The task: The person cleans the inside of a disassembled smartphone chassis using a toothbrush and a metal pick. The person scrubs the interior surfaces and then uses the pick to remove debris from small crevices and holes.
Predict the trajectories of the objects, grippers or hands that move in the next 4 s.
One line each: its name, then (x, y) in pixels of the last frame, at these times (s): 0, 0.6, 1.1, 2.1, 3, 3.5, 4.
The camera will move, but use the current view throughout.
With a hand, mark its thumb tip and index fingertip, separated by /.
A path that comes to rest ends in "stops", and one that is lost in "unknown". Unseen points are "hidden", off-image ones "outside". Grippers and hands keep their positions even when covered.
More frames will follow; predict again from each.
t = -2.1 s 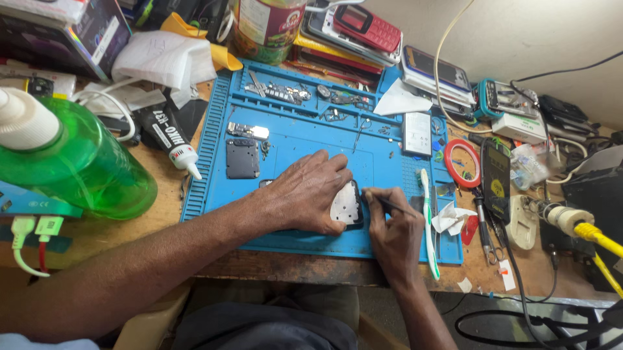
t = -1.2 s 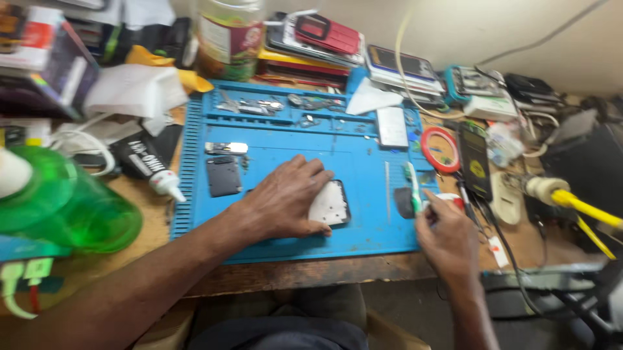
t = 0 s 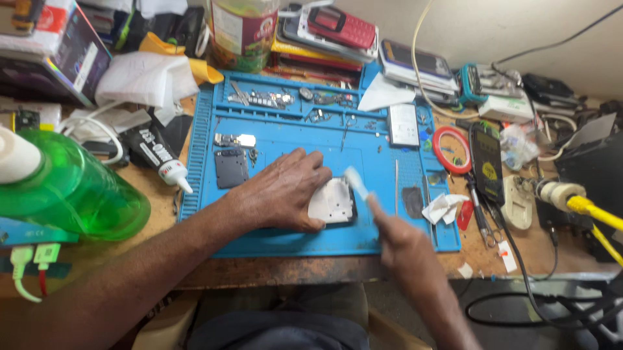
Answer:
smartphone chassis: (324, 202) (324, 203) (322, 203) (314, 207) (311, 205) (310, 207) (329, 189)
green and white toothbrush: (372, 206) (375, 202) (356, 207) (387, 196) (380, 192) (357, 170) (382, 172)
left hand: (316, 226)/(317, 186) (313, 230)/(315, 187) (316, 231)/(313, 185) (330, 175)/(325, 175) (328, 179)/(333, 177) (327, 178)/(328, 177) (333, 178)/(357, 173)
right hand: (386, 226)/(376, 193) (376, 223)/(368, 195) (375, 227)/(362, 193) (380, 211)/(388, 187) (373, 211)/(377, 187) (347, 181)/(353, 168) (358, 187)/(360, 176)

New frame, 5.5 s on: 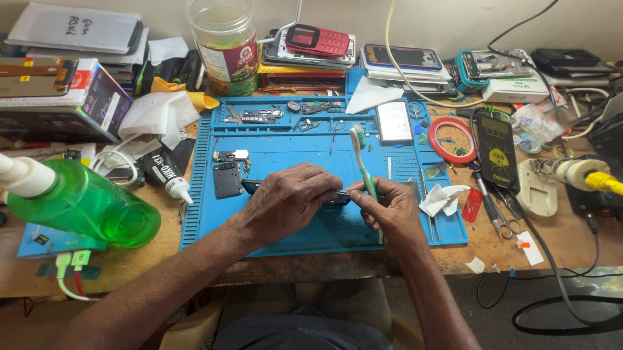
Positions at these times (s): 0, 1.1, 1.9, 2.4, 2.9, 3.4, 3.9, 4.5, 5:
smartphone chassis: (326, 197) (306, 215) (314, 215) (309, 211) (326, 220) (326, 222) (299, 197) (286, 202) (288, 206)
green and white toothbrush: (368, 180) (376, 191) (377, 166) (370, 157) (363, 156) (354, 160) (363, 137) (349, 153) (332, 159)
left hand: (334, 198)/(338, 188) (326, 186)/(341, 173) (321, 177)/(333, 168) (315, 166)/(325, 160) (324, 180)/(336, 159) (324, 178)/(332, 162) (294, 151)/(319, 140) (277, 144)/(298, 142) (275, 143)/(303, 145)
right hand: (352, 194)/(351, 193) (356, 202)/(356, 183) (361, 182)/(355, 171) (353, 172)/(348, 161) (344, 164)/(340, 163) (338, 166)/(331, 168) (332, 148)/(327, 147) (349, 162)/(348, 142) (341, 180)/(324, 158)

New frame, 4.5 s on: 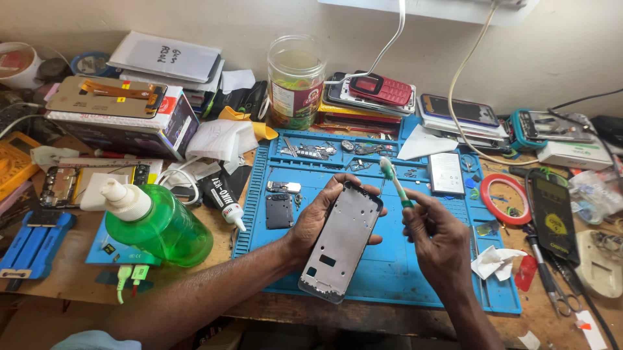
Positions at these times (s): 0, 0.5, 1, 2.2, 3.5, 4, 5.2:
smartphone chassis: (341, 242) (340, 245) (337, 232) (321, 197) (328, 210) (325, 211) (331, 213)
green and white toothbrush: (405, 202) (390, 206) (358, 257) (397, 260) (363, 265) (358, 279) (367, 279)
left hand: (339, 185)/(358, 186) (335, 184)/(361, 189) (329, 176)/(350, 177) (288, 154)/(302, 147) (304, 162)/(321, 161) (306, 162)/(321, 161) (309, 168)/(328, 166)
right hand: (404, 211)/(405, 191) (395, 228)/(382, 205) (374, 258)/(353, 242) (397, 286)/(385, 264) (362, 288)/(359, 254) (357, 303)/(356, 266) (367, 303)/(366, 265)

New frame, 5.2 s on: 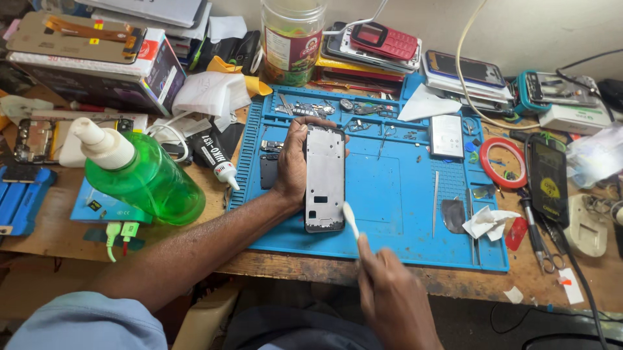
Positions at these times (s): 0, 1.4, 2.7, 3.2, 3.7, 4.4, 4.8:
smartphone chassis: (325, 178) (325, 182) (334, 184) (330, 183) (331, 192) (331, 187) (336, 183)
green and white toothbrush: (360, 245) (361, 173) (397, 206) (339, 230) (344, 262) (414, 214) (414, 214)
thin flat metal file: (435, 202) (435, 202) (435, 202) (435, 202) (435, 202) (435, 202) (433, 186)
left hand: (303, 130)/(323, 128) (304, 130)/(323, 126) (313, 128)/(332, 126) (312, 132)/(331, 127) (309, 135)/(333, 141) (305, 127)/(330, 136) (317, 118)/(341, 129)
right hand: (359, 268)/(360, 232) (357, 192)/(360, 170) (398, 225)/(401, 193) (350, 260)/(336, 219) (365, 298)/(343, 255) (442, 211)/(447, 199) (437, 201)/(438, 182)

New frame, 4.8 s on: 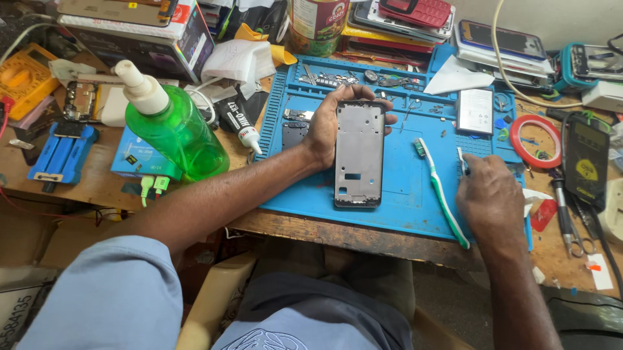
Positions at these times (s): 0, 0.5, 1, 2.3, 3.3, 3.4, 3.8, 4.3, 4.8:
metal tweezers pick: hidden hidden (505, 214) (425, 201) (419, 211) (408, 207) (394, 211) stops
thin flat metal file: (462, 163) (458, 177) (458, 201) stops
left hand: (344, 85)/(369, 97) (357, 76)/(383, 94) (362, 75)/(390, 95) (355, 78)/(390, 99) (358, 71)/(394, 96) (359, 73)/(396, 99) (359, 76)/(395, 102) stops
right hand: (465, 180)/(467, 160) (460, 191)/(468, 159) (528, 191)/(533, 168) (421, 222)/(431, 176) (377, 206)/(384, 194) (369, 205)/(375, 188) (359, 207)/(361, 197) stops

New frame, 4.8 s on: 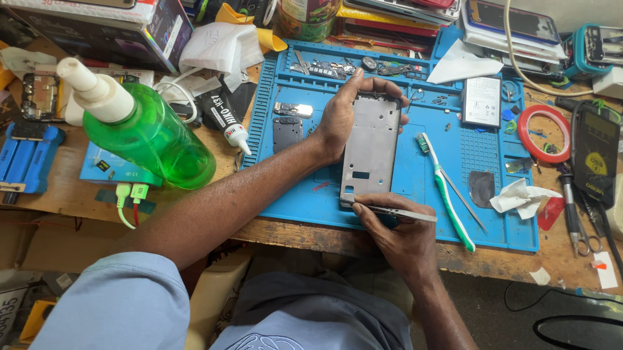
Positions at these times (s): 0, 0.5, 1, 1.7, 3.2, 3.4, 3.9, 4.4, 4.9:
metal tweezers pick: (395, 212) (394, 210) (394, 217) (394, 219) (396, 197) (395, 206) (394, 204) (396, 193) (399, 181)
right hand: (358, 210)/(359, 200) (359, 208)/(360, 197) (358, 209)/(359, 200) (358, 211)/(359, 200) (359, 195)/(358, 184) (358, 196)/(359, 185) (358, 193)/(359, 182) (361, 186)/(362, 175) (362, 167)/(361, 157)

